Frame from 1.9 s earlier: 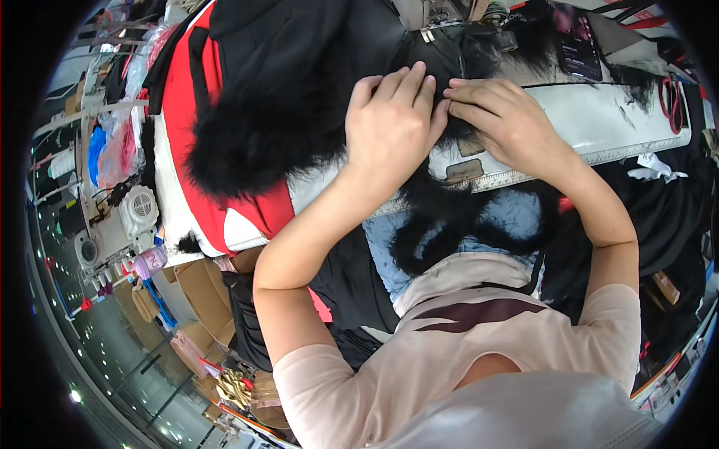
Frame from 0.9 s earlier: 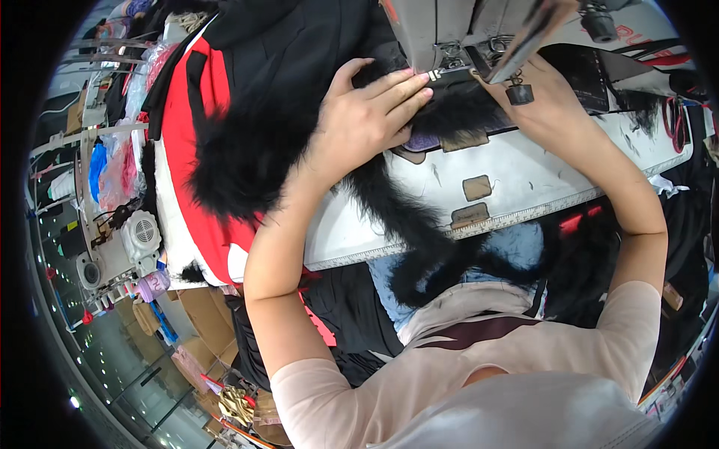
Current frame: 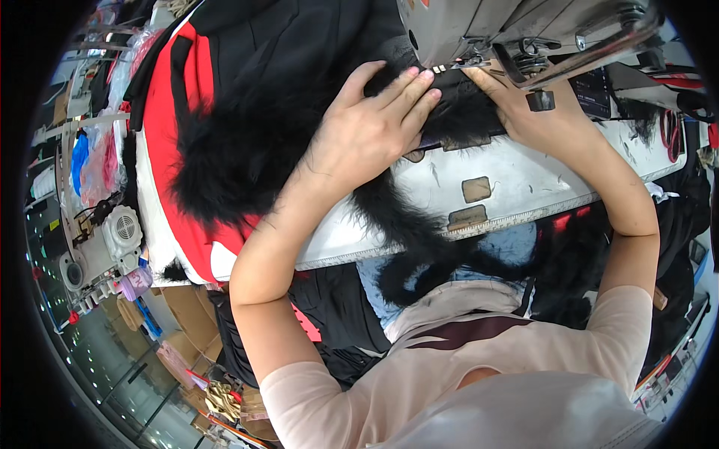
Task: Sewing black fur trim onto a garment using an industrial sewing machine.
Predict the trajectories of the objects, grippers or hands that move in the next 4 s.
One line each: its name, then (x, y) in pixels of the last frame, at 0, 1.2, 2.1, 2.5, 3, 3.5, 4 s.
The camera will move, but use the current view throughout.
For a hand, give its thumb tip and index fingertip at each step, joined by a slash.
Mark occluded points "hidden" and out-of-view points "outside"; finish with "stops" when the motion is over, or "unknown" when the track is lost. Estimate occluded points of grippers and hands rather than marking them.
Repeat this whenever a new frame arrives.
black garment with fur edge: (294, 70) (297, 65) (284, 33) (295, 55) (293, 73) (278, 58) (283, 62)
long black fur strip: (418, 236) (414, 243) (395, 237) (345, 251) (210, 234) (204, 229) (204, 229)
left hand: (413, 126)/(430, 94) (413, 108)/(418, 102) (381, 72)/(402, 59) (305, 162)/(320, 130) (166, 199)/(181, 182) (391, 95)/(403, 75) (400, 109)/(410, 88)
right hand: (505, 99)/(463, 64) (500, 81)/(501, 76) (500, 90)/(485, 66) (502, 100)/(471, 75) (529, 88)/(509, 58) (500, 81)/(467, 66) (490, 97)/(472, 87)

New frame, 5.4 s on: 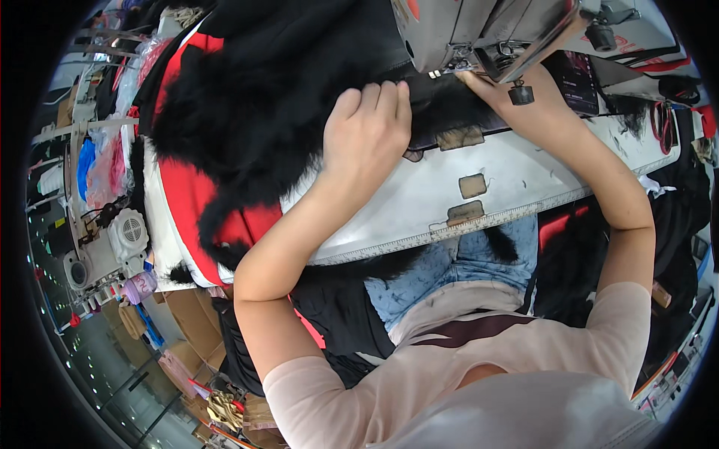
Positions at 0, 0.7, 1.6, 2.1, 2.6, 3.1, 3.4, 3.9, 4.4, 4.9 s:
black garment with fur edge: (292, 73) (299, 73) (296, 75) (298, 79) (300, 80) (307, 84) (310, 85) (306, 77) (295, 79) (303, 86)
left hand: (390, 116)/(399, 89) (413, 130)/(423, 115) (407, 121)/(421, 96) (418, 150)/(425, 132) (401, 157)/(410, 144) (403, 157)/(421, 123) (404, 155)/(419, 124) (395, 136)/(410, 116) (405, 131)/(424, 111) (414, 159)/(434, 134)
right hand: (486, 87)/(458, 72) (480, 105)/(452, 90) (486, 96)/(455, 74) (475, 140)/(448, 118) (481, 149)/(454, 127) (484, 155)/(458, 128) (489, 160)/(463, 133) (444, 183)/(422, 159) (428, 188)/(418, 169) (472, 184)/(452, 163)

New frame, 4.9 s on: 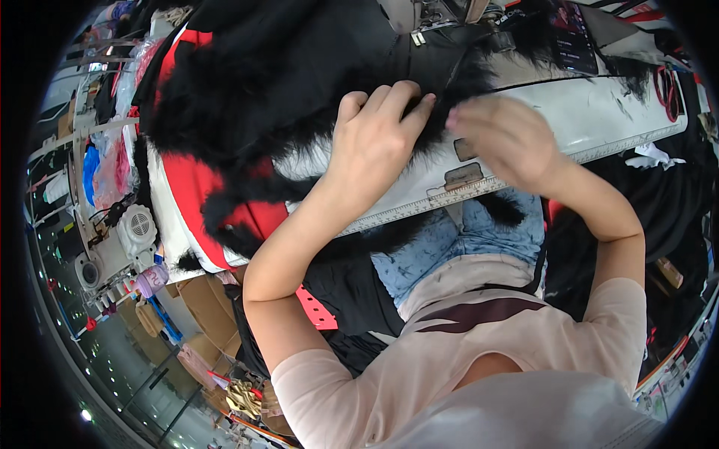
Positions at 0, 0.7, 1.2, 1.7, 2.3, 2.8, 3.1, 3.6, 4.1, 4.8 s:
black garment with fur edge: (290, 65) (291, 67) (285, 45) (281, 50) (281, 53) (279, 57) (276, 60) (276, 50) (278, 47) (285, 60)
left hand: (408, 126)/(425, 101) (403, 125)/(417, 95) (384, 83)/(409, 58) (385, 81)/(411, 56) (380, 73)/(406, 51) (387, 78)/(408, 55) (385, 73)/(403, 48) (379, 68)/(391, 48) (383, 79)/(393, 63) (386, 116)/(403, 89)
right hand: (469, 148)/(446, 127) (471, 64)/(438, 46) (473, 49)/(464, 41) (471, 51)/(449, 35) (471, 53)/(426, 35) (474, 54)/(426, 37) (475, 50)/(431, 34) (457, 48)/(444, 31) (480, 72)/(441, 54) (474, 76)/(441, 60)

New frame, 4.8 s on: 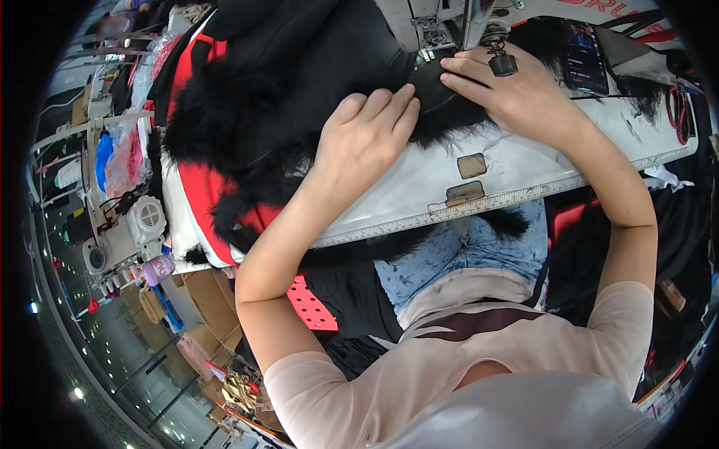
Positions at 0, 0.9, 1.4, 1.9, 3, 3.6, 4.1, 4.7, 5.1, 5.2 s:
black garment with fur edge: (298, 70) (299, 66) (301, 64) (298, 67) (273, 65) (279, 67) (288, 67) (276, 73) (286, 78) (289, 76)
left hand: (394, 129)/(412, 103) (400, 100)/(417, 72) (402, 95)/(416, 69) (405, 93)/(420, 69) (357, 68)/(372, 45) (380, 86)/(385, 75) (399, 90)/(410, 65) (380, 65)/(388, 47) (391, 106)/(393, 95) (399, 105)/(404, 90)
right hand: (484, 93)/(451, 75) (505, 76)/(464, 53) (494, 75)/(444, 58) (516, 77)/(457, 53) (585, 54)/(583, 30) (476, 83)/(445, 57) (495, 74)/(459, 50) (488, 77)/(444, 55) (490, 82)/(451, 63) (491, 82)/(454, 62)

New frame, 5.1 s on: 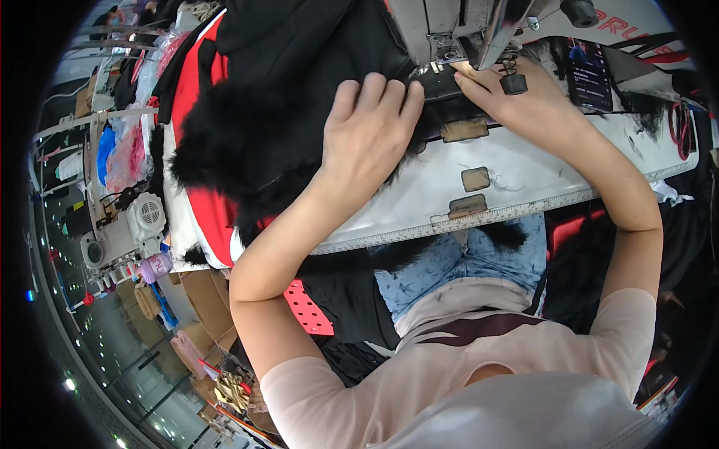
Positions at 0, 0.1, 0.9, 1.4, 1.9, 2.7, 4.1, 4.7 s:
left hand: (399, 115)/(401, 103) (406, 113)/(412, 99) (405, 119)/(418, 90) (406, 110)/(425, 82) (408, 113)/(428, 87) (412, 104)/(429, 74) (393, 100)/(401, 84) (408, 106)/(423, 73)
right hand: (497, 95)/(460, 74) (498, 94)/(462, 73) (511, 98)/(475, 70) (501, 86)/(461, 66) (509, 86)/(465, 72) (509, 82)/(462, 61) (489, 79)/(462, 59) (501, 95)/(463, 67)

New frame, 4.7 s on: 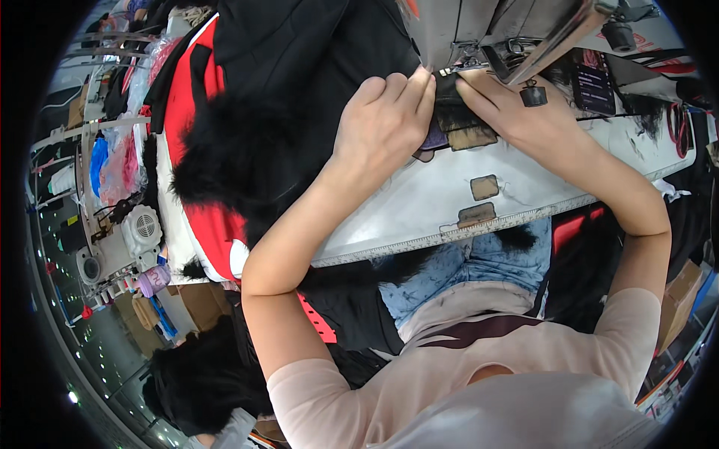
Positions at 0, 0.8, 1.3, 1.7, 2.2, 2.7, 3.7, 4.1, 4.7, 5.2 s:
black garment with fur edge: (301, 84) (301, 84) (301, 70) (299, 68) (302, 86) stops
left hand: (409, 113)/(425, 79) (403, 97)/(416, 76) (406, 110)/(422, 83) (403, 104)/(422, 77) (411, 117)/(426, 82) (409, 113)/(423, 84) (394, 116)/(406, 91) (401, 117)/(421, 84) (403, 114)/(425, 79) (404, 107)/(424, 73)
right hand: (504, 100)/(466, 72) (500, 103)/(455, 78) (499, 111)/(472, 86) (480, 88)/(479, 78) (525, 105)/(483, 84) (536, 122)/(507, 105) (525, 121)/(516, 104) (536, 129)/(526, 114) (539, 126)/(495, 103) (538, 125)/(498, 104)

